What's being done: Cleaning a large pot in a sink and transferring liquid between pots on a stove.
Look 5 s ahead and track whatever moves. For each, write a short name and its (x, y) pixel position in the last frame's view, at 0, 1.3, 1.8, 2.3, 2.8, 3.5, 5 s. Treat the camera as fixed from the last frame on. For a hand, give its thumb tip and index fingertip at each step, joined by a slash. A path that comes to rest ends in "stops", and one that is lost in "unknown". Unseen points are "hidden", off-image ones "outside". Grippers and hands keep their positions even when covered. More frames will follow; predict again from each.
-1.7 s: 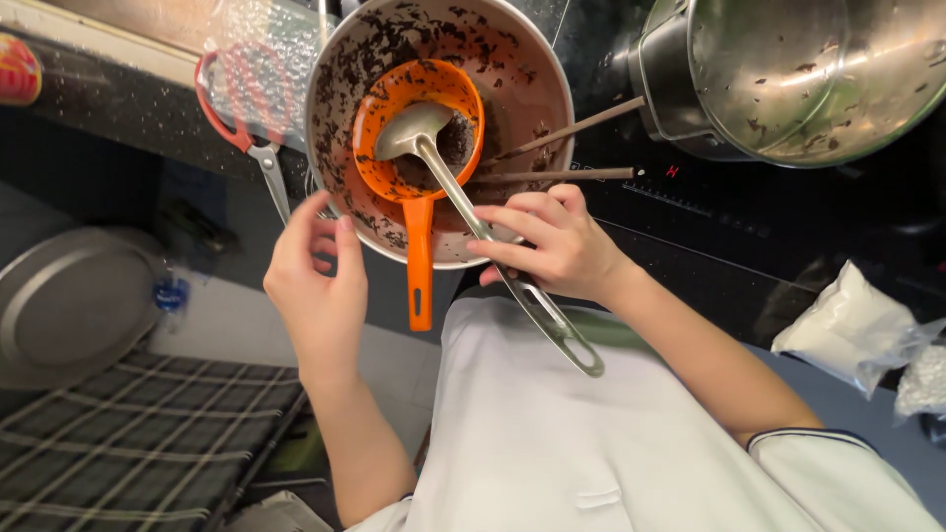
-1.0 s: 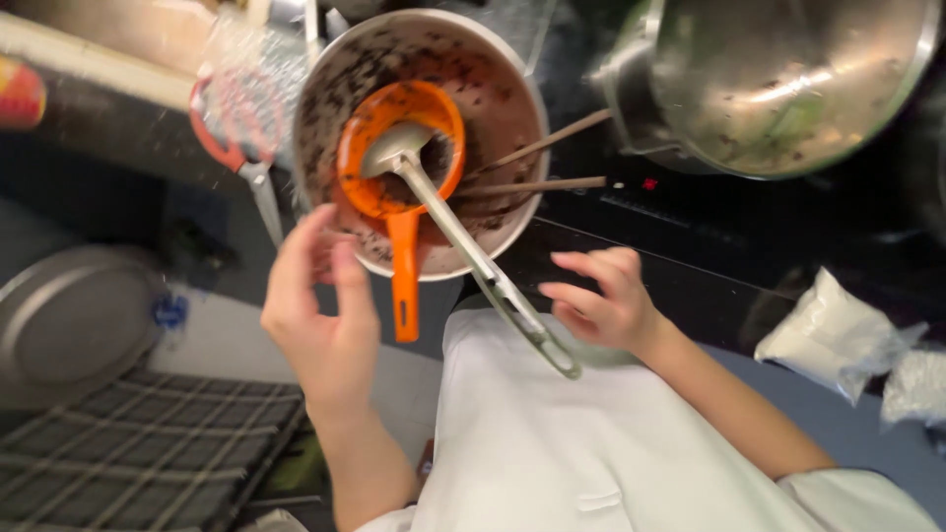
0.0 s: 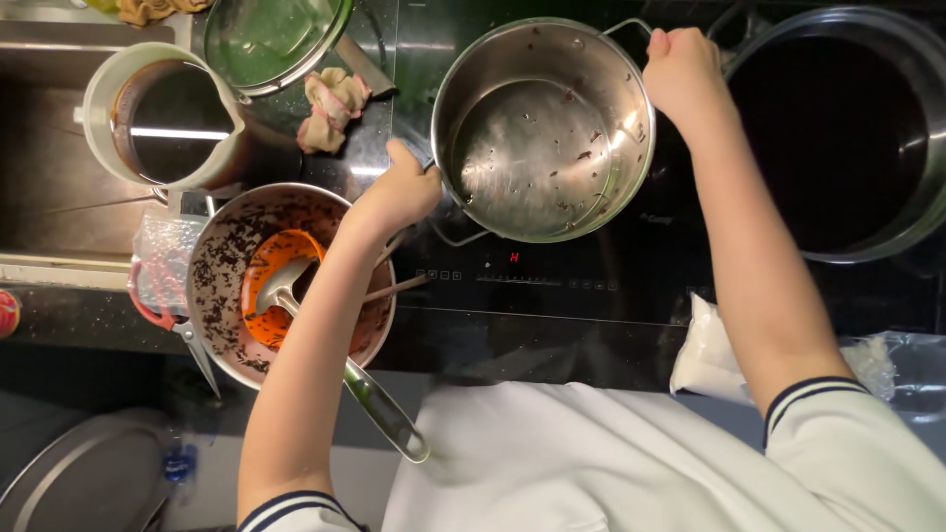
large stainless steel pot: (541, 133) (374, 311) (232, 250) (181, 205) (101, 169) (108, 181) (115, 155)
left hand: (435, 165)/(402, 158) (42, 276)/(96, 287) (11, 139)/(28, 150) (7, 88)/(8, 74) outside outside outside
right hand: (659, 30)/(660, 53) (542, 304)/(555, 327) (361, 358)/(359, 321) (179, 313)/(215, 277) (106, 258)/(122, 230) (107, 251)/(121, 233) (207, 206)/(203, 196)

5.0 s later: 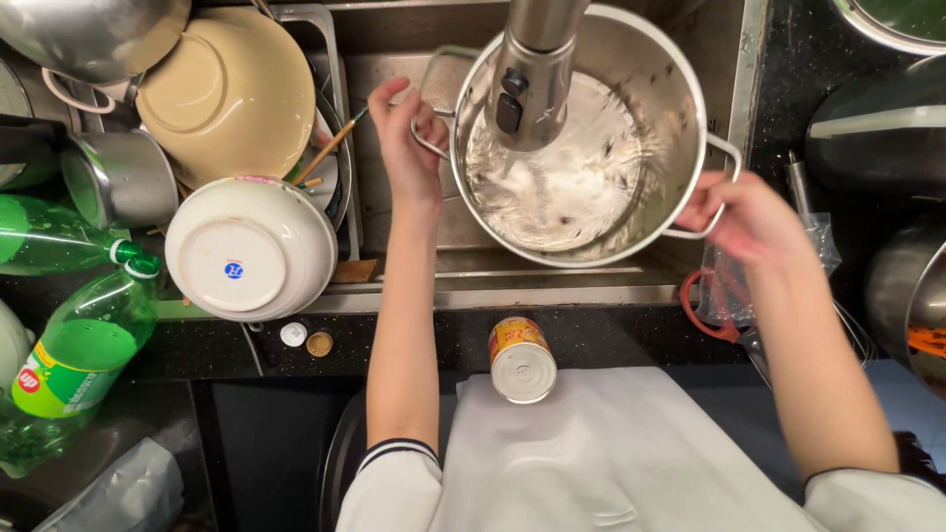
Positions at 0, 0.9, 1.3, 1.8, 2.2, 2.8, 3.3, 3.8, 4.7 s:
large stainless steel pot: (576, 139) (520, 141) (512, 131) (522, 129) (556, 122) (534, 125) (530, 123) (524, 131) (571, 138)
left hand: (412, 95)/(406, 86) (353, 114)/(342, 114) (351, 107)/(340, 109) (367, 102)/(359, 107) (399, 97)/(400, 104) (375, 102)/(366, 97) (369, 91)/(355, 81) (359, 97)/(345, 87) (443, 43)/(430, 37)
right hand: (713, 210)/(679, 192) (665, 194)/(626, 181) (649, 190)/(624, 172) (656, 189)/(625, 169) (690, 194)/(654, 173) (658, 193)/(629, 168) (653, 194)/(624, 169) (652, 204)/(616, 175) (688, 237)/(652, 211)

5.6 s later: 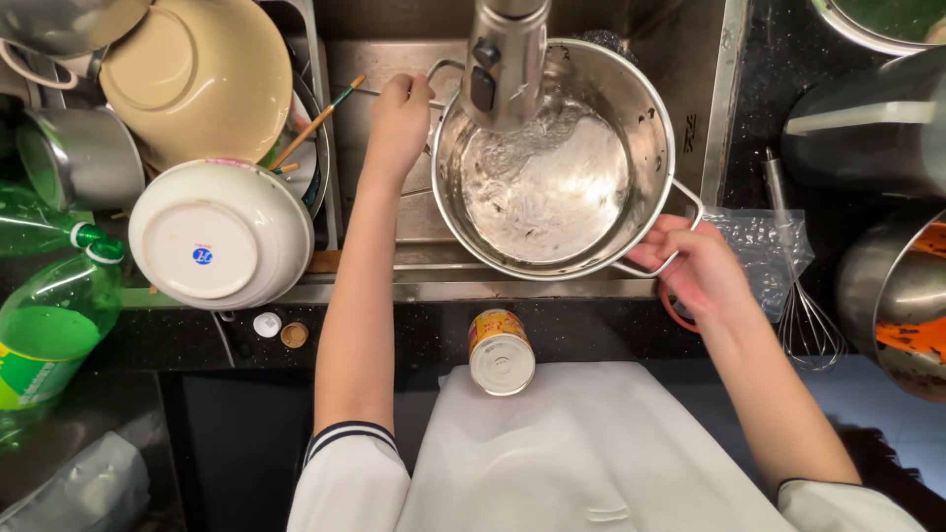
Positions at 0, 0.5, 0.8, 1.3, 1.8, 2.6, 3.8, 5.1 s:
large stainless steel pot: (553, 160) (559, 151) (538, 130) (528, 124) (547, 126) (550, 147) (577, 130) (506, 157)
left hand: (420, 72)/(427, 88) (400, 117)/(409, 134) (382, 107)/(394, 121) (373, 122)/(383, 127) (395, 121)/(400, 137) (412, 122)/(418, 138) (417, 123)/(431, 157) (389, 161)/(406, 179)
right hand: (668, 251)/(642, 233) (707, 129)/(694, 147) (684, 87)/(673, 116) (668, 69)/(663, 99) (683, 71)/(678, 100) (666, 106)/(659, 129) (729, 75)/(723, 116) (604, 104)/(610, 128)

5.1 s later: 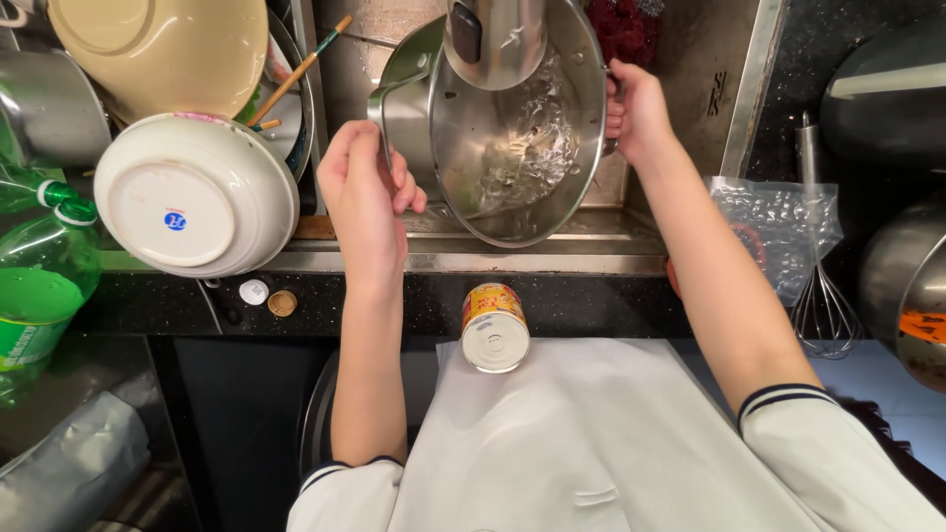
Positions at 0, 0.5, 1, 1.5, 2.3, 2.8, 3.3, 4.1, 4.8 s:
large stainless steel pot: (503, 121) (486, 132) (485, 131) (492, 127) (526, 108) (533, 116) (532, 98) stops
left hand: (368, 124)/(388, 145) (395, 125)/(412, 139) (400, 126)/(421, 135) (369, 129)/(381, 138) (361, 126)/(376, 153) (374, 134)/(389, 154) (359, 108)/(384, 136) (362, 108)/(370, 128) (358, 112)/(370, 130)
right hand: (614, 62)/(619, 91) (582, 79)/(579, 102) (578, 75)/(574, 95) (582, 77)/(583, 101) (672, 6)/(676, 52) (675, 24)/(681, 68) (693, 13)/(703, 69) (697, 48)/(692, 81) (703, 61)/(699, 99)

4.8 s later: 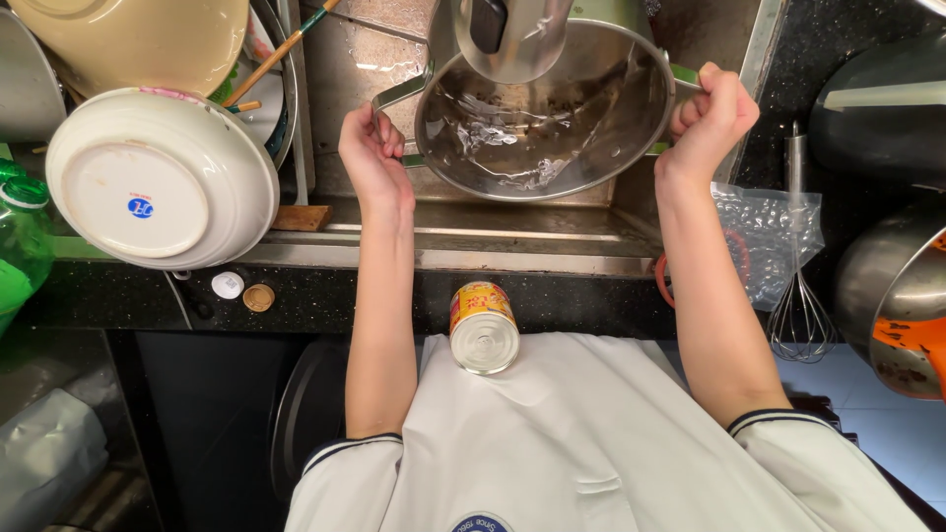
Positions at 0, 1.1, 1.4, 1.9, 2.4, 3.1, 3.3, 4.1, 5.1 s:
large stainless steel pot: (541, 95) (538, 105) (539, 109) (539, 112) (539, 115) (541, 120) (543, 119) (547, 120) (552, 126)
left hand: (362, 106)/(374, 126) (364, 132)/(375, 151) (364, 136)/(375, 157) (366, 150)/(376, 170) (368, 156)/(374, 176) (368, 163)/(375, 185) (369, 165)/(373, 187) (366, 169)/(377, 187) (368, 180)/(378, 198)
right hand: (715, 68)/(709, 106) (707, 97)/(701, 131) (706, 102)/(701, 137) (704, 116)/(698, 145) (706, 128)/(702, 155) (706, 139)/(704, 169) (708, 141)/(702, 166) (711, 152)/(706, 177) (725, 168)/(711, 197)

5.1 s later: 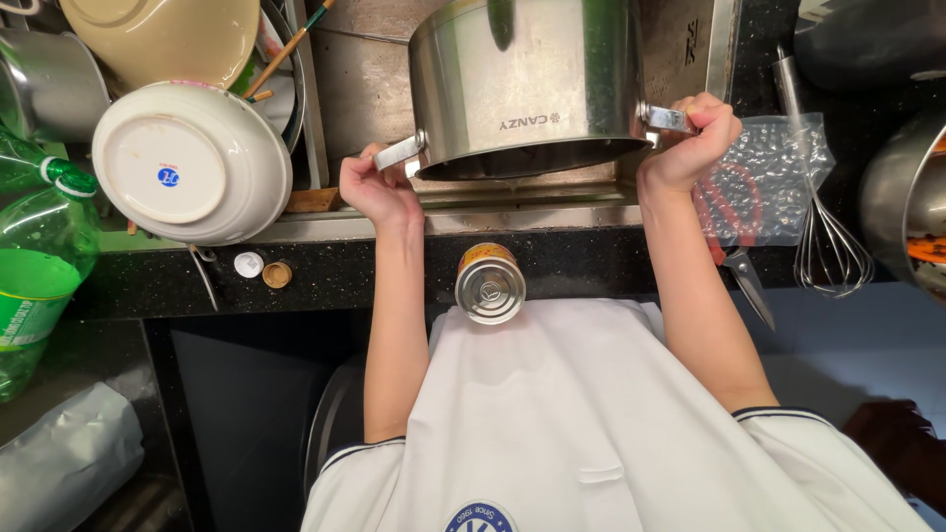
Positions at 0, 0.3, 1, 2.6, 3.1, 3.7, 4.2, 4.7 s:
large stainless steel pot: (526, 86) (526, 87) (525, 91) (562, 90) (696, 147) outside outside outside
left hand: (363, 159)/(373, 177) (363, 161)/(372, 179) (362, 164)/(370, 182) (379, 70)/(395, 87) (454, 129)/(468, 98) outside outside outside
right hand: (706, 106)/(698, 139) (706, 109)/(699, 141) (707, 109)/(702, 142) (753, 40)/(754, 87) outside/(938, 209) unknown

